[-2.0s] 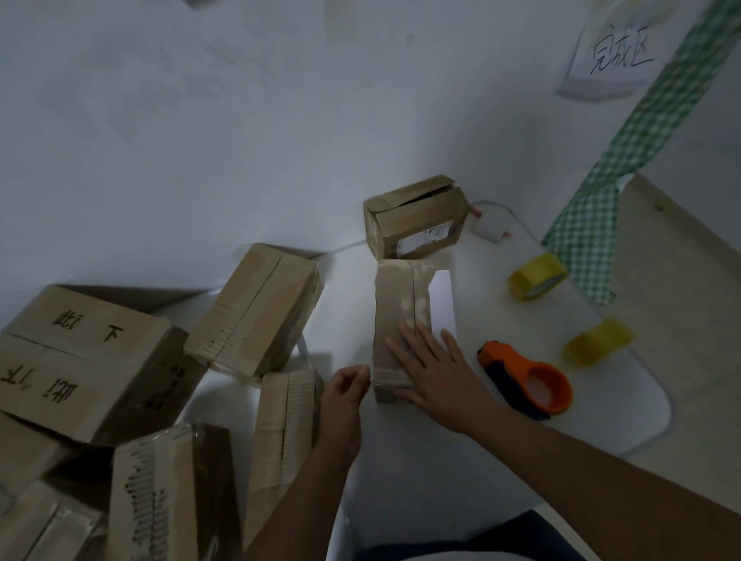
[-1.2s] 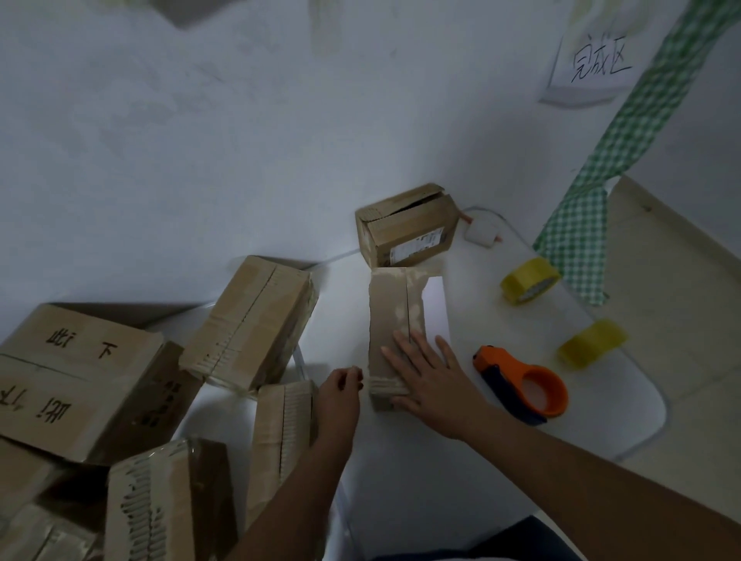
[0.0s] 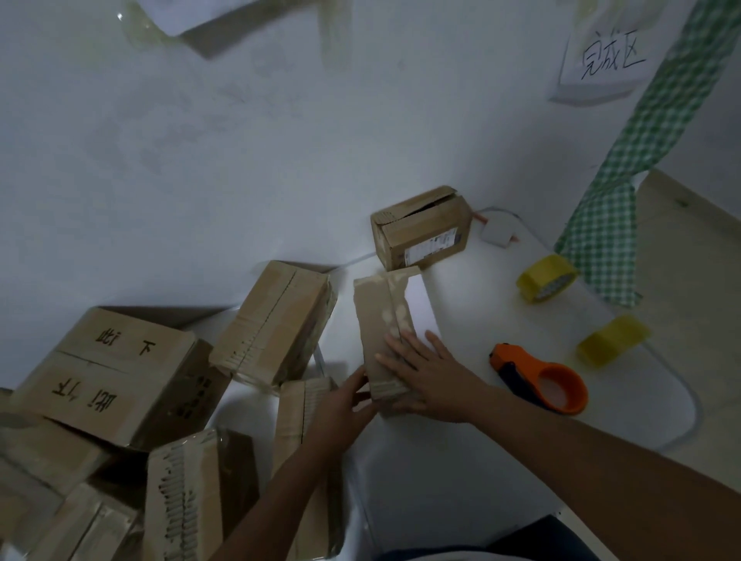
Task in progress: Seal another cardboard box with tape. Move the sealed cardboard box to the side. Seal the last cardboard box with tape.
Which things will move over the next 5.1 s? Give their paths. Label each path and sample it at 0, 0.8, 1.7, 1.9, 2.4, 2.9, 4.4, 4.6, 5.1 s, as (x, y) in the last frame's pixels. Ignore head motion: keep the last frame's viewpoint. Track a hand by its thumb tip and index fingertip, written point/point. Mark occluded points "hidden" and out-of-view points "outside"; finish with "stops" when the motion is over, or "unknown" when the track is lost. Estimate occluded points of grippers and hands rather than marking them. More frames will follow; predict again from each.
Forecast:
cardboard box with white patch: (396, 333) (358, 339) (363, 335) stops
small brown cardboard box: (421, 229) (421, 229) (423, 214) (418, 229) (447, 254) (466, 297) (516, 379) stops
orange and blue tape dispenser: (538, 379) (538, 379) (538, 379) (538, 379) (538, 379) (541, 375) (566, 372) (563, 370) (561, 369)
left hand: (384, 402)/(377, 360) (401, 335)/(400, 312) (415, 239)/(411, 214) (432, 248)/(422, 205) (464, 274)/(461, 238) (488, 323)/(483, 280) (504, 336)/(513, 347) (500, 339)/(509, 350) (515, 348)/(509, 350)
right hand: (394, 402)/(380, 352) (457, 346)/(456, 336) (465, 212)/(466, 212) (467, 237)/(466, 236) (519, 295)/(514, 288) (529, 387)/(540, 385) (580, 345)/(591, 368) (574, 340)/(588, 363) (573, 339)/(590, 367)

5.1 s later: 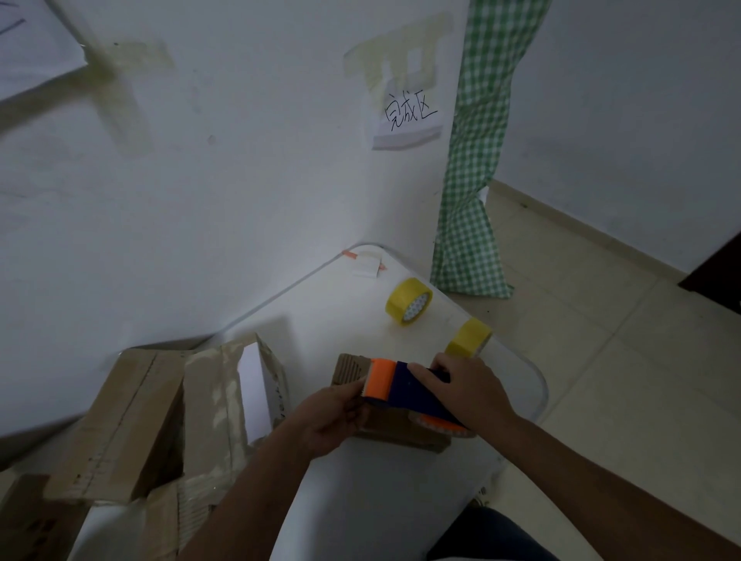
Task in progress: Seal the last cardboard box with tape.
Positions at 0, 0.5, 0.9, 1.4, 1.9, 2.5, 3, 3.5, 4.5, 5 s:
small brown cardboard box: (389, 412) (389, 412) (389, 412) (389, 412) (389, 412) (385, 404) (386, 405) (387, 411) (393, 395) (373, 389)
orange and blue tape dispenser: (413, 391) (412, 388) (420, 381) (409, 384) (396, 386) (391, 385) (390, 386) (397, 390) (450, 398) (456, 419)
left hand: (371, 383)/(373, 384) (363, 380)/(371, 383) (315, 356)/(320, 357) (314, 360)/(315, 366) (312, 373)/(313, 377) (333, 385)/(335, 385) (341, 357)/(353, 367) (353, 420)/(367, 354) (380, 371)/(377, 343) (363, 362)/(357, 332)
right hand: (413, 363)/(436, 382) (411, 360)/(435, 375) (413, 356)/(443, 374) (395, 357)/(427, 370) (379, 358)/(412, 366) (378, 358)/(411, 370) (375, 357)/(408, 367) (375, 362)/(408, 360) (434, 376)/(474, 385) (441, 394)/(478, 417)

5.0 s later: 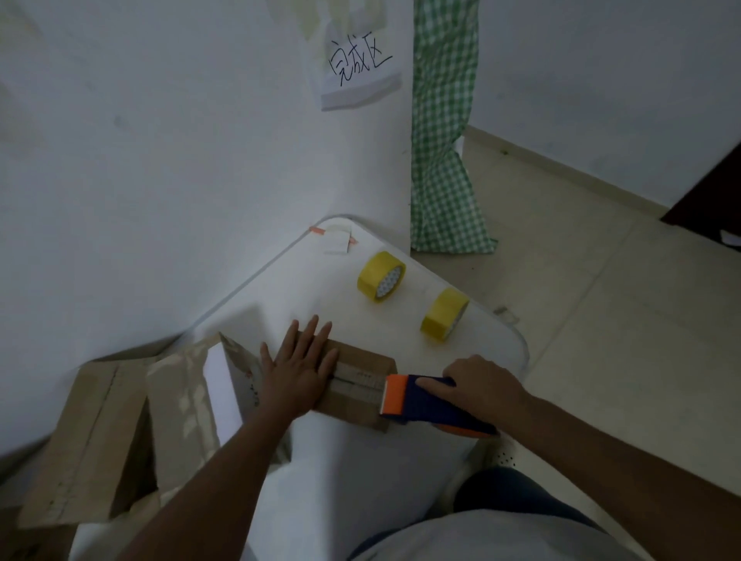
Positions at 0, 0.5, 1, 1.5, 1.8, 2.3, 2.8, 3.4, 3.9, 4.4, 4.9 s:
small brown cardboard box: (342, 382) (329, 380) (333, 380) (331, 379) (329, 377) (348, 354) (347, 351) (345, 362) (349, 364) (361, 350) (361, 347)
orange and blue tape dispenser: (431, 403) (425, 405) (473, 413) (442, 410) (456, 411) (437, 372) (442, 374) (439, 372) (438, 380) stops
left hand: (333, 351)/(326, 319) (363, 368)/(359, 332) (361, 367)/(358, 332) (389, 380)/(362, 344) (384, 386)/(362, 351) (358, 419)/(359, 359) (350, 416)/(361, 362) (347, 426)/(353, 372) (341, 424)/(367, 390) (365, 368)/(374, 356) (381, 362)/(395, 366)
right hand: (415, 377)/(455, 395) (411, 381)/(448, 398) (461, 390)/(498, 410) (425, 393)/(453, 394) (438, 384)/(463, 389) (440, 372)/(439, 368) (361, 411)/(358, 413) (432, 389)/(448, 379) (456, 379)/(456, 379) (451, 350)/(470, 374) (446, 351)/(458, 366)

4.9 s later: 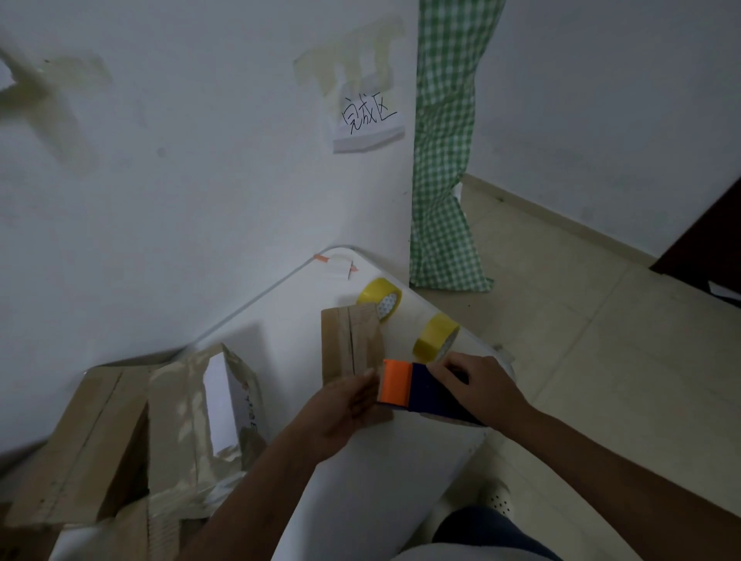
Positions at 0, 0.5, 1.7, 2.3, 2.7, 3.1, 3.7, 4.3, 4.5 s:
orange and blue tape dispenser: (426, 390) (414, 397) (429, 388) (425, 403) (426, 406) (430, 403) (467, 406) (437, 404) (427, 399)
left hand: (373, 373)/(385, 378) (364, 385)/(374, 392) (327, 399)/(309, 409) (310, 386)/(304, 405) (282, 366)/(278, 369) (380, 383)/(382, 351) (379, 382)/(381, 351) (382, 390)/(383, 388) (381, 385)/(381, 385)
right hand: (432, 361)/(445, 382) (403, 377)/(444, 386) (409, 371)/(452, 375) (412, 383)/(449, 397) (412, 387)/(450, 399) (415, 383)/(454, 398) (453, 387)/(491, 400) (429, 390)/(450, 389) (420, 382)/(444, 389)

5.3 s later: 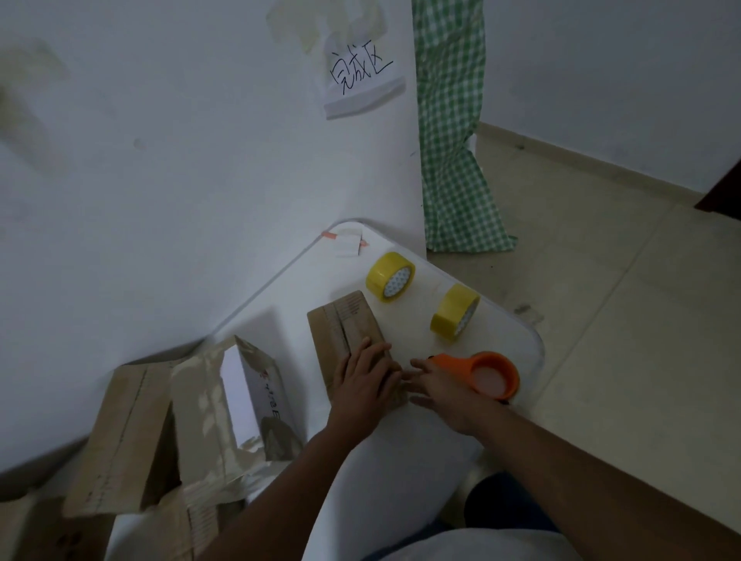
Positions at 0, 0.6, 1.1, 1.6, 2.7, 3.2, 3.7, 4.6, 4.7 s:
left hand: (393, 373)/(393, 369) (385, 376)/(384, 341) (398, 389)/(384, 347) (403, 394)/(380, 339) (392, 395)/(382, 349) (392, 392)/(380, 349) (395, 402)/(389, 355) (310, 390)/(311, 381) (310, 408)/(315, 410)
right hand: (406, 373)/(403, 361) (422, 369)/(420, 372) (423, 369)/(422, 372) (418, 363)/(417, 373) (388, 362)/(389, 365) (389, 383)/(386, 356) (395, 376)/(393, 358) (375, 383)/(383, 352) (357, 405)/(356, 361)

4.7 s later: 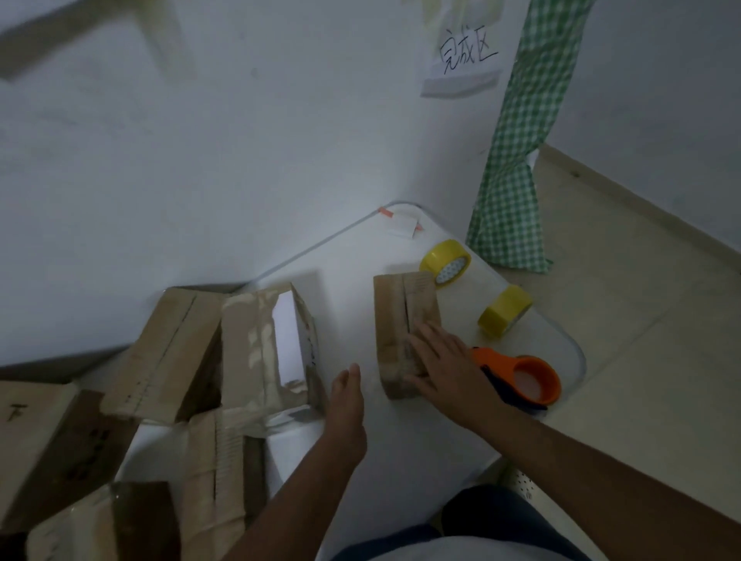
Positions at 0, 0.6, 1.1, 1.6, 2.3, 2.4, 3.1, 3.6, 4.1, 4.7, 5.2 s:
small brown cardboard box: (409, 334) (411, 333) (411, 334) (412, 333) (411, 333) (411, 334) (396, 342) (388, 345) (388, 353) (388, 345) (399, 338)
orange and blue tape dispenser: (518, 378) (518, 378) (518, 378) (518, 378) (518, 378) (518, 378) (518, 378) (518, 378) (518, 378) (510, 375) (493, 377)
left hand: (356, 366)/(354, 371) (362, 381)/(366, 381) (378, 375)/(384, 374) (375, 368)/(373, 361) (387, 386)/(384, 353) (388, 388)/(383, 355) (429, 357)/(389, 311) (373, 365)/(404, 333) (398, 355)/(385, 322) (420, 402)/(413, 352) (417, 390)/(421, 347)
right hand: (406, 372)/(409, 332) (395, 377)/(395, 341) (392, 378)/(392, 340) (396, 382)/(396, 343) (403, 395)/(393, 341) (409, 390)/(392, 336) (429, 355)/(431, 337) (441, 320)/(451, 303) (447, 347)/(439, 349) (493, 381)/(515, 390) (512, 388)/(508, 366)

